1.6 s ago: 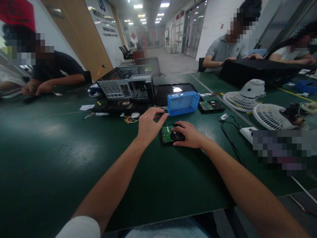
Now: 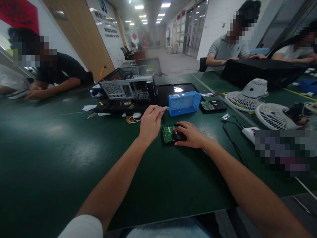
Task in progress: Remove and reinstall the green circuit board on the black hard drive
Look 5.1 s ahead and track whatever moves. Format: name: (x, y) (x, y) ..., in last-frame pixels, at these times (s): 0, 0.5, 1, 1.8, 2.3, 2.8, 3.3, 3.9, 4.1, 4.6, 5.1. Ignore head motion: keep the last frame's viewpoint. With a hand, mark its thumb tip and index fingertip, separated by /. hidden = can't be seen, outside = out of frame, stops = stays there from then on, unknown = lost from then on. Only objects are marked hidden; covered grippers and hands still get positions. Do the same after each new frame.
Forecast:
left hand: (162, 112)/(166, 110) (169, 116)/(164, 113) (165, 114)/(165, 112) (168, 116)/(162, 111) (164, 116)/(167, 109) (163, 115)/(166, 109) (168, 115)/(165, 112) (163, 113)/(167, 110) (164, 114)/(168, 111) (169, 116)/(166, 112) (162, 114)/(167, 110)

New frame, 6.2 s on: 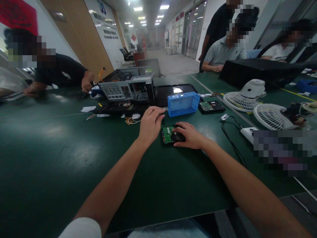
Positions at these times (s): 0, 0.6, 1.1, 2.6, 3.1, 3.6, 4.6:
left hand: (163, 115)/(166, 111) (169, 118)/(164, 113) (162, 115)/(167, 110) (165, 116)/(167, 111) (168, 116)/(163, 114) (164, 115)/(166, 112) (168, 117)/(164, 112)

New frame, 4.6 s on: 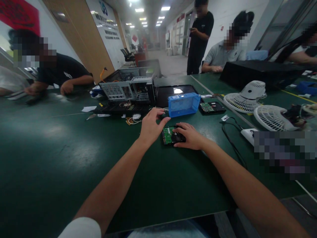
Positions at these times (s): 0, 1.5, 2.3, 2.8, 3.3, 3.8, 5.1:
screwdriver with dark green handle: (160, 120) (159, 119) (121, 139) (118, 145) (137, 141) (142, 142) (140, 143)
left hand: (168, 118)/(164, 113) (165, 117)/(161, 111) (142, 127)/(143, 129) (139, 132)/(140, 132) (155, 134)/(157, 134) (161, 136)/(164, 135) (157, 138)/(160, 130)
right hand: (176, 145)/(173, 131) (176, 145)/(173, 131) (175, 145)/(174, 130) (176, 143)/(175, 129) (175, 145)/(175, 130) (176, 144)/(172, 128) (178, 131)/(177, 128)

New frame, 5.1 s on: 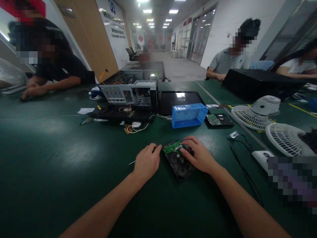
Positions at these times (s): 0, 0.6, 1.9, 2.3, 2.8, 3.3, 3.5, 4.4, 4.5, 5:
screwdriver with dark green handle: (138, 159) (147, 128) (182, 154) (163, 137) (163, 137) (162, 138) (163, 138) (163, 140) stops
left hand: (157, 153)/(161, 145) (154, 130)/(154, 117) (197, 163)/(200, 150) (166, 135)/(166, 123) (165, 136)/(167, 125) (165, 137)/(167, 126) (165, 137)/(167, 127) (167, 139)/(173, 126) (170, 140)/(173, 128) (167, 137)/(169, 128)
right hand: (183, 150)/(180, 145) (180, 146)/(178, 138) (181, 143)/(179, 138) (181, 148)/(180, 138) (180, 148)/(180, 139) stops

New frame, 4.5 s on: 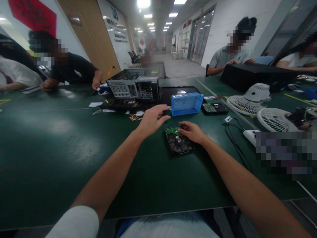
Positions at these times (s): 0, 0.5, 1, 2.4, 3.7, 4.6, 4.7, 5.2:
left hand: (169, 117)/(171, 107) (166, 114)/(168, 107) (169, 114)/(168, 109) (168, 114)/(169, 114) (166, 110)/(167, 112) (169, 111)/(170, 113) stops

